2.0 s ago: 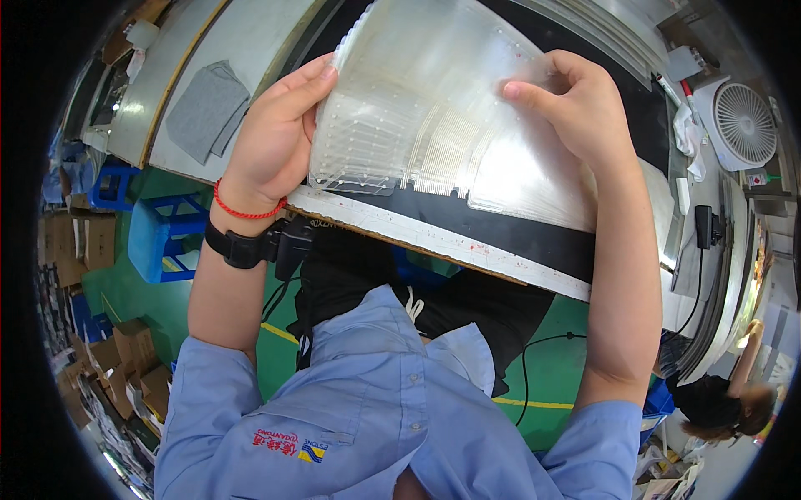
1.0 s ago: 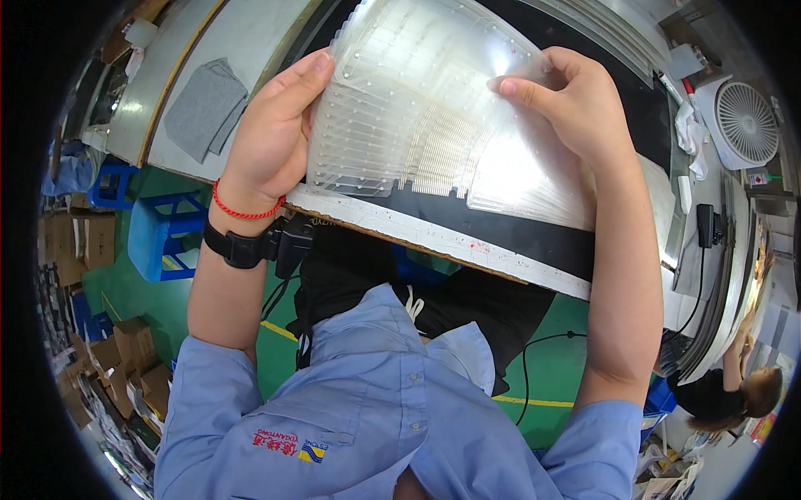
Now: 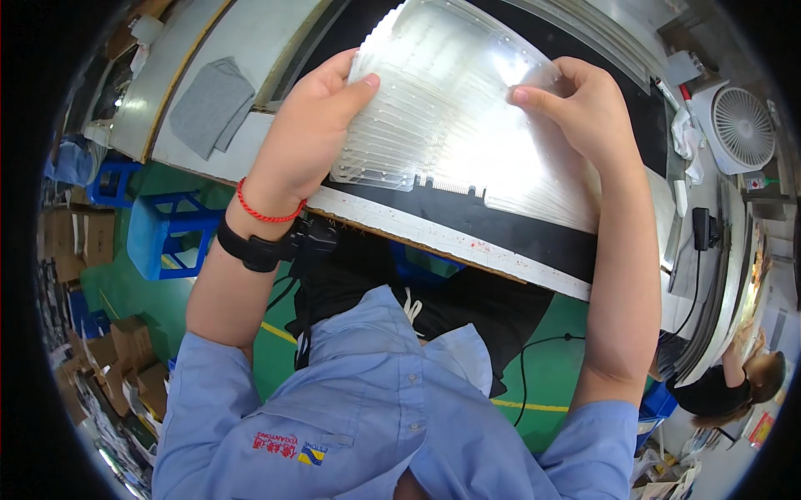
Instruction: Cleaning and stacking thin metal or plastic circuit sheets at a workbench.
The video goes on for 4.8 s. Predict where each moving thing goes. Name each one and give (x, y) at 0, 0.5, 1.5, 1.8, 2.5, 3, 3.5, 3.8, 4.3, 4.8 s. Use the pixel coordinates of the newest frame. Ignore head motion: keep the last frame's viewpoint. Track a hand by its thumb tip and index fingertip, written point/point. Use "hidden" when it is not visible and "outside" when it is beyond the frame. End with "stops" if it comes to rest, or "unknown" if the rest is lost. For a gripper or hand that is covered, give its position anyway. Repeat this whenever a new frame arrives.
stack of translucent circuit sheets: (482, 122) (502, 136) (545, 122) stops
small white cleaning block: (680, 196) (680, 196) (680, 196) (683, 189) (486, 124) (482, 143) (473, 132) (477, 188) (465, 212) (486, 131)
left hand: (379, 74)/(395, 60) (418, 160)/(425, 93) (415, 184)/(423, 109) (417, 184)/(423, 108) (428, 187)/(431, 109) (417, 181)/(437, 110) (409, 181)/(430, 108) (414, 178)/(436, 104) (414, 178)/(436, 108) (414, 172)/(437, 105)
right hand: (512, 100)/(538, 93) (521, 108)/(549, 103) (701, 179)/(707, 175) (672, 189)/(685, 189) (482, 142)/(488, 112) (473, 145)/(485, 128) (464, 137)/(476, 122) (463, 192)/(466, 165) (455, 221)/(460, 186) (475, 133)/(486, 114)

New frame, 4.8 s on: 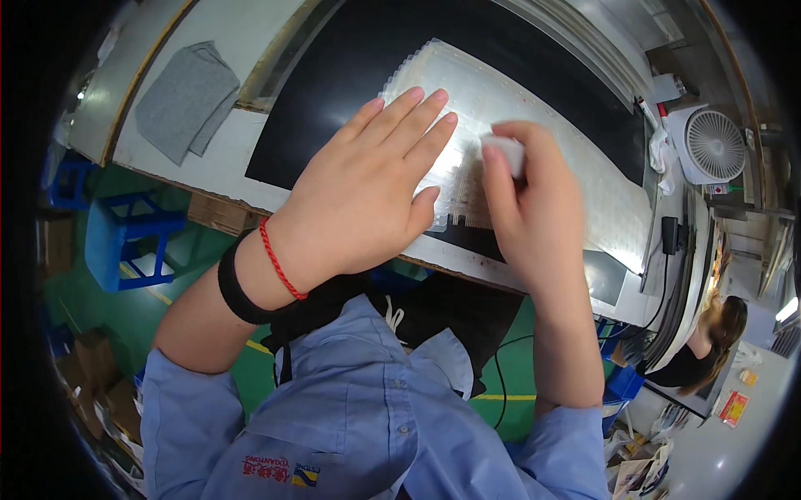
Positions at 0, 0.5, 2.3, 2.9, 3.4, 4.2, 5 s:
small white cleaning block: (504, 155) (472, 171) (497, 193) (484, 183) (466, 261) (494, 159) (469, 275)
right hand: (489, 153)/(498, 134) (456, 174)/(469, 161) (472, 204)/(475, 188) (467, 207)/(468, 185) (463, 239)/(463, 221) (475, 203)/(477, 174) (472, 253)/(465, 238)

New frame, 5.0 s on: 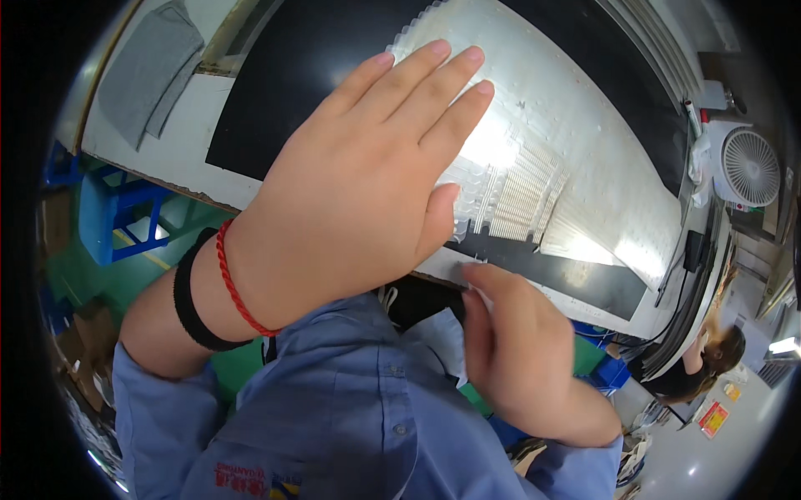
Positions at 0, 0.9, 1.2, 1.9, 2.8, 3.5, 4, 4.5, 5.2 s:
small white cleaning block: (481, 295) (493, 263) (517, 190) (518, 216) (518, 153) (521, 154) (510, 290) (545, 135) (529, 235)
right hand: (486, 263)/(479, 244) (478, 260)/(483, 239) (493, 197)/(504, 170) (500, 217)/(508, 194) (501, 164)/(511, 133) (504, 183)/(510, 160) (506, 266)/(509, 242) (534, 167)/(533, 153) (529, 222)/(521, 194)

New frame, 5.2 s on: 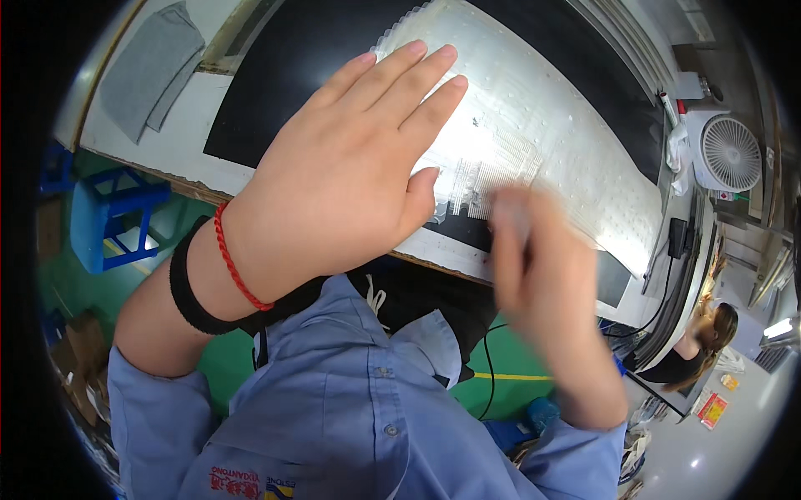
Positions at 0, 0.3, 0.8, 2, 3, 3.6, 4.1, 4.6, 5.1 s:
small white cleaning block: (512, 221) (533, 193) (537, 241) (520, 230) (518, 211) (536, 160) (489, 273) (513, 152) (508, 264)
right hand: (511, 208)/(503, 183) (527, 203)/(527, 182) (517, 245)/(514, 228) (512, 229)/(521, 202) (512, 217)/(516, 196) (525, 189)/(528, 165) (489, 252)/(488, 229) (508, 186)/(508, 150) (501, 256)/(498, 229)

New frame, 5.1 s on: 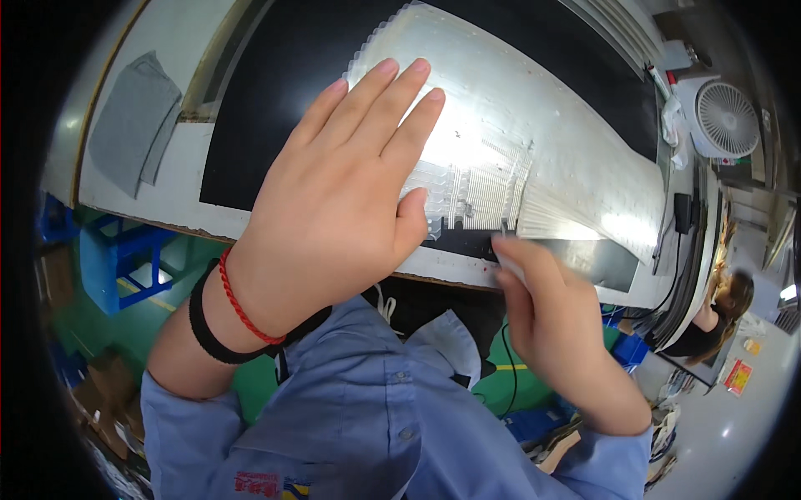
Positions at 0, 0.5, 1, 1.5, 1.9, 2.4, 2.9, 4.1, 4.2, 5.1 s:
small white cleaning block: (511, 267) (523, 145) (489, 245) (532, 145) (533, 140) (482, 294) (506, 209) (542, 177) (480, 265) (512, 233)
right hand: (503, 259)/(497, 234) (511, 181)/(503, 154) (482, 236)/(479, 209) (514, 180)/(501, 159) (521, 165)/(523, 147) (490, 266)/(488, 239) (504, 222)/(503, 195) (501, 216)/(509, 195) (484, 242)/(486, 218) (480, 254)/(477, 225)

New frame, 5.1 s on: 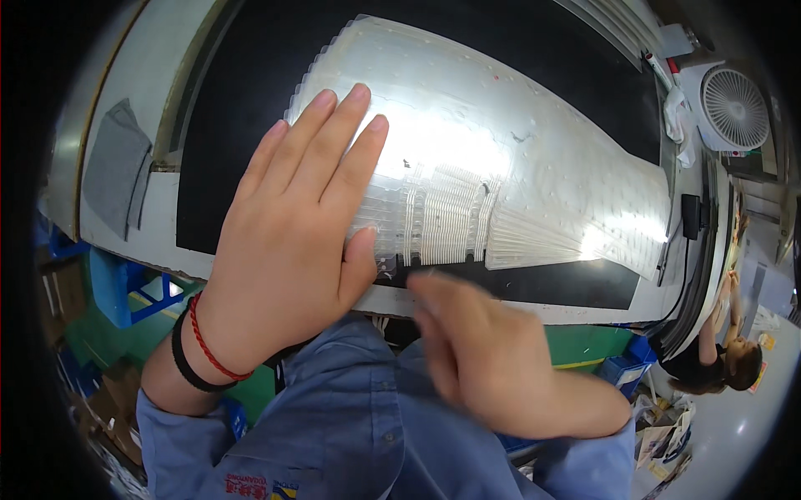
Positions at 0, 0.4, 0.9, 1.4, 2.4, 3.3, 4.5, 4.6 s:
small white cleaning block: (476, 262) (491, 246) hidden hidden (430, 305) (417, 236) (411, 321) (414, 328)
left hand: (339, 229)/(371, 122) (333, 231)/(361, 123) (328, 231)/(361, 123) (326, 229)/(362, 122) (355, 231)/(383, 128) (353, 225)/(377, 128) unknown
right hand: (443, 285)/(437, 255) (458, 268)/(458, 238) (447, 309)/(441, 280) (452, 280)/(452, 248) (424, 279)/(419, 251) (401, 240)/(400, 206) (415, 293)/(405, 267) (414, 312)/(402, 289)

